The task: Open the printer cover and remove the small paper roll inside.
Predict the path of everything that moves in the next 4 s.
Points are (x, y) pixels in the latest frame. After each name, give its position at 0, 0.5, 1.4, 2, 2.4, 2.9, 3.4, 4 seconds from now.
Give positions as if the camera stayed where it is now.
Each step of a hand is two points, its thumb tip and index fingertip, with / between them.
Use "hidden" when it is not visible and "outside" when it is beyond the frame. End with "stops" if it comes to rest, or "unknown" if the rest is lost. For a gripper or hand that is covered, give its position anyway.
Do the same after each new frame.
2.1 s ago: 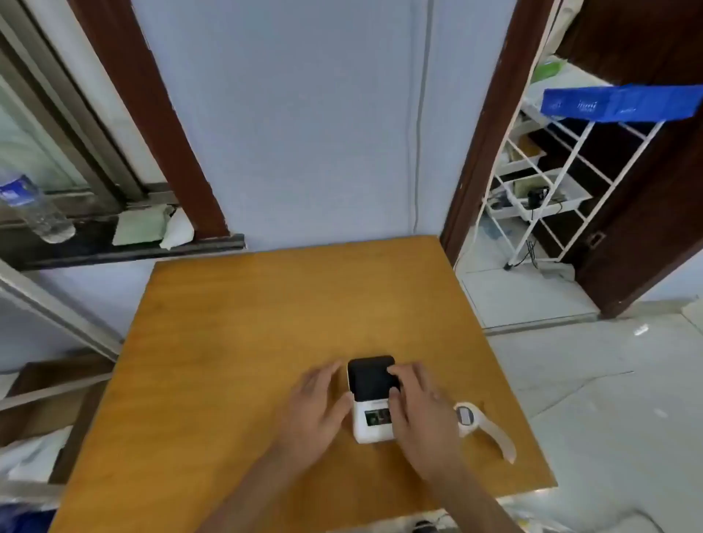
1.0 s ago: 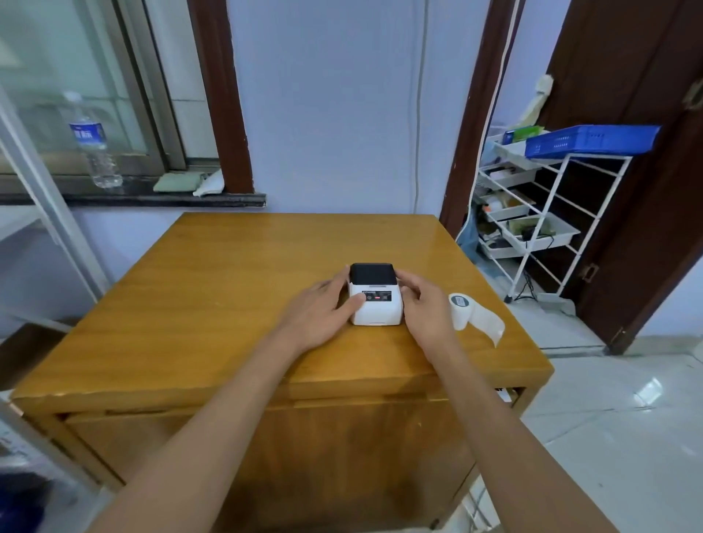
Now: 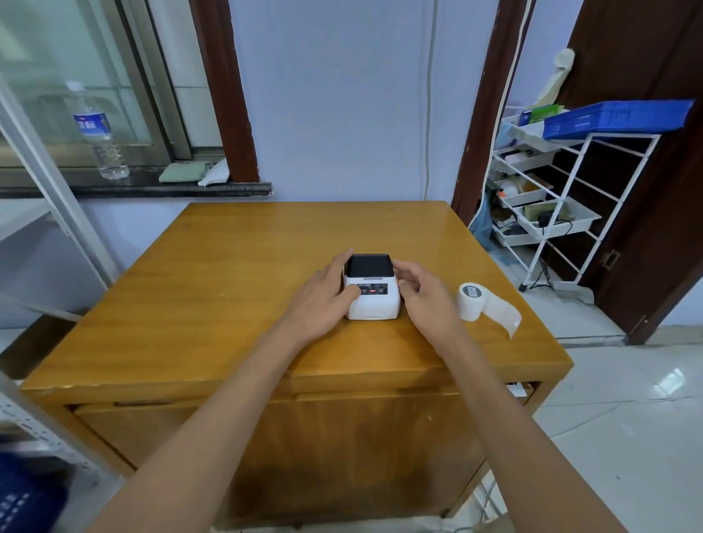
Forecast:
left hand: (353, 284)/(351, 247) (351, 283)/(352, 248) (353, 284)/(340, 248) (354, 286)/(346, 262) (354, 284)/(349, 263) (355, 285)/(358, 260) (361, 286)/(354, 277) (353, 280)/(343, 277)
right hand: (408, 282)/(394, 260) (403, 285)/(392, 265) (387, 274)/(393, 257) (380, 242)/(391, 261) (377, 222)/(392, 271) (371, 223)/(391, 275) (368, 277)/(366, 272) (405, 261)/(415, 258)

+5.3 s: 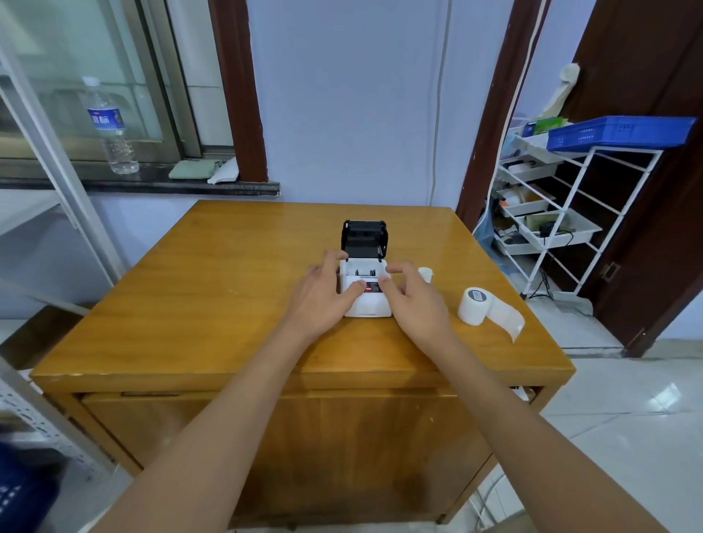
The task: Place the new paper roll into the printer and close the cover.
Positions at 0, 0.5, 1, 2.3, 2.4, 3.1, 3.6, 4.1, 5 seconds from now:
white mini printer with black cover: (366, 281) (372, 284) (376, 284) (360, 260) stops
large white paper roll with loose tail: (475, 306) (475, 306) (488, 308) (318, 262) (320, 263) (342, 279) (339, 279) (355, 296) (347, 276)
left hand: (363, 280)/(348, 257) (362, 279)/(347, 256) (358, 279)/(346, 257) (329, 254)/(331, 255) (330, 255)/(327, 249) (356, 271)/(351, 268) (355, 272)/(356, 267) (365, 280)/(369, 264) (360, 279)/(364, 262)
right hand: (386, 272)/(387, 269) (393, 287)/(402, 256) (457, 302)/(492, 305) (359, 303)/(355, 295) (349, 306)/(348, 294) (350, 296)/(370, 279) (347, 298)/(364, 276) (351, 300)/(366, 285) (359, 292)/(366, 265)

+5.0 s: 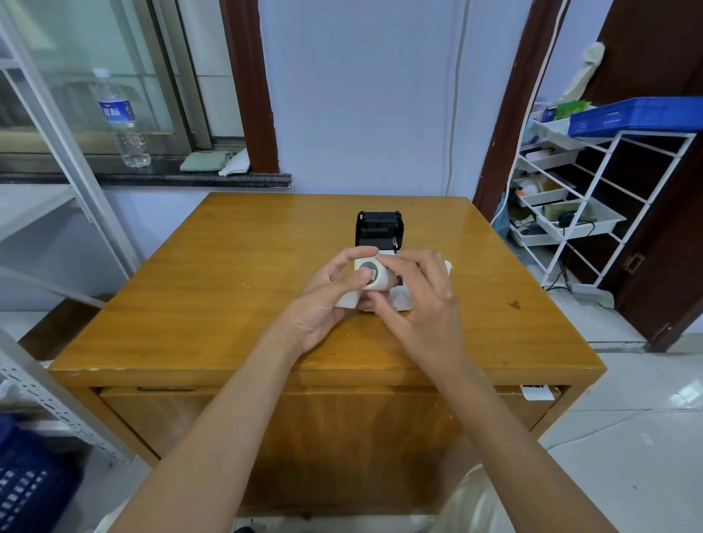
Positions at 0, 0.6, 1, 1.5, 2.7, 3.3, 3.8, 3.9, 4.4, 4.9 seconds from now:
white mini printer with black cover: (381, 248) (381, 248) (381, 248) (381, 248) (381, 248) (381, 248) (382, 280) stops
large white paper roll with loose tail: (375, 274) (381, 283) (379, 294) (375, 288) (367, 270) (396, 256) (383, 245) (382, 245) (386, 238) (383, 244)
left hand: (378, 273)/(381, 255) (379, 272)/(388, 260) (382, 275)/(399, 269) (375, 269)/(391, 261) (363, 259)/(367, 252) (368, 260)/(371, 254) (358, 266)/(367, 253) (357, 266)/(368, 251) (360, 269)/(364, 266) (364, 268)/(377, 268)
right hand: (377, 286)/(384, 258) (372, 295)/(382, 270) (376, 301)/(378, 276) (351, 311)/(376, 267) (381, 289)/(381, 270) (397, 271)/(409, 255) (384, 259)/(382, 241) (383, 258)/(383, 240) (388, 252)/(390, 236) (383, 254)/(388, 240)

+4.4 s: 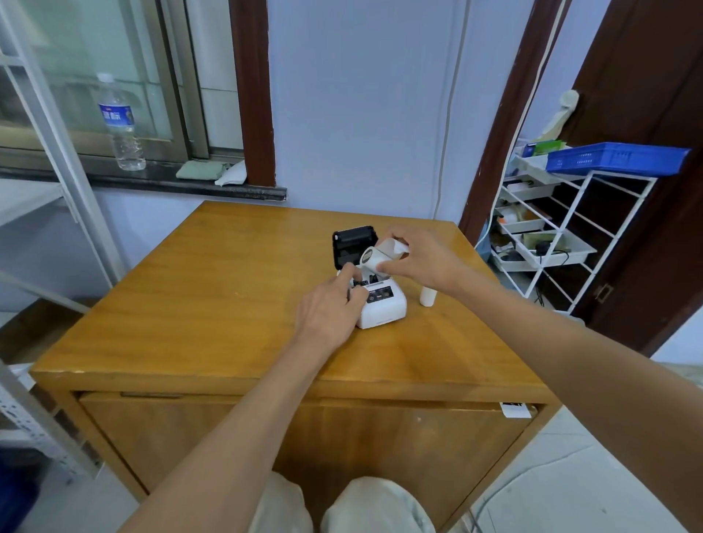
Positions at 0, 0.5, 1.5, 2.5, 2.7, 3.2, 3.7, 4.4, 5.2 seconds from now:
large white paper roll with loose tail: (379, 256) (376, 261) (375, 272) (377, 280) (377, 279) (377, 279) (377, 279) hidden hidden
left hand: (353, 284)/(357, 281) (357, 283)/(369, 284) (360, 281)/(357, 269) (361, 281)/(359, 270) (372, 283)/(365, 270) (377, 290)/(362, 266) (375, 290)/(354, 262) (382, 292)/(355, 260) (394, 309)/(356, 256)
right hand: (381, 269)/(383, 254) (376, 271)/(381, 257) (378, 280)/(380, 273) (393, 304)/(384, 286) (393, 312)/(386, 291) (409, 255)/(403, 224) (390, 250)/(379, 250) (379, 277)/(386, 272) (379, 285)/(389, 270)

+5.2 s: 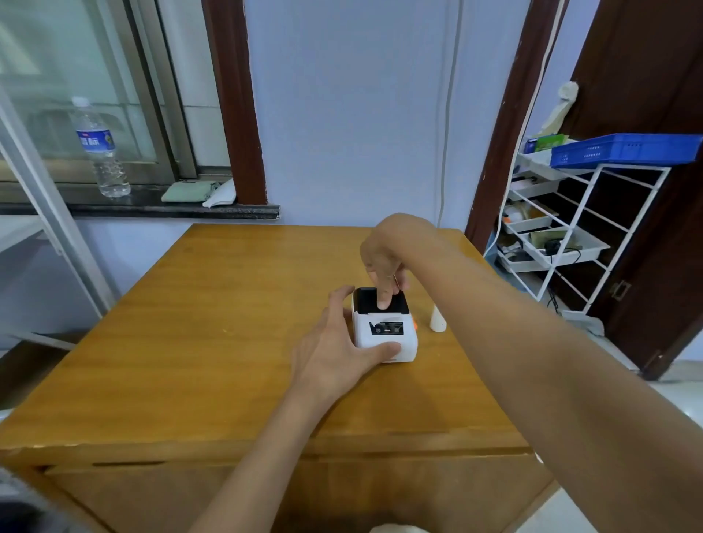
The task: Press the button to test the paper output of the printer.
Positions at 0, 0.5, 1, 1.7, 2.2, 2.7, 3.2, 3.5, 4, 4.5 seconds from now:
left hand: (403, 345)/(356, 284) (377, 331)/(357, 288) (373, 323)/(360, 306) (372, 320)/(359, 296) (370, 322)/(359, 301) (367, 324)/(361, 311) (370, 326)/(366, 321) (371, 327)/(368, 326) (370, 327)/(367, 325) (372, 328)/(364, 313)
right hand: (383, 314)/(393, 294) (415, 308)/(413, 300) (403, 322)/(398, 290) (401, 321)/(398, 287) (402, 322)/(401, 289) (404, 325)/(401, 297) (403, 329)/(398, 300) (405, 327)/(401, 303) (404, 322)/(404, 315) (403, 320)/(405, 289)

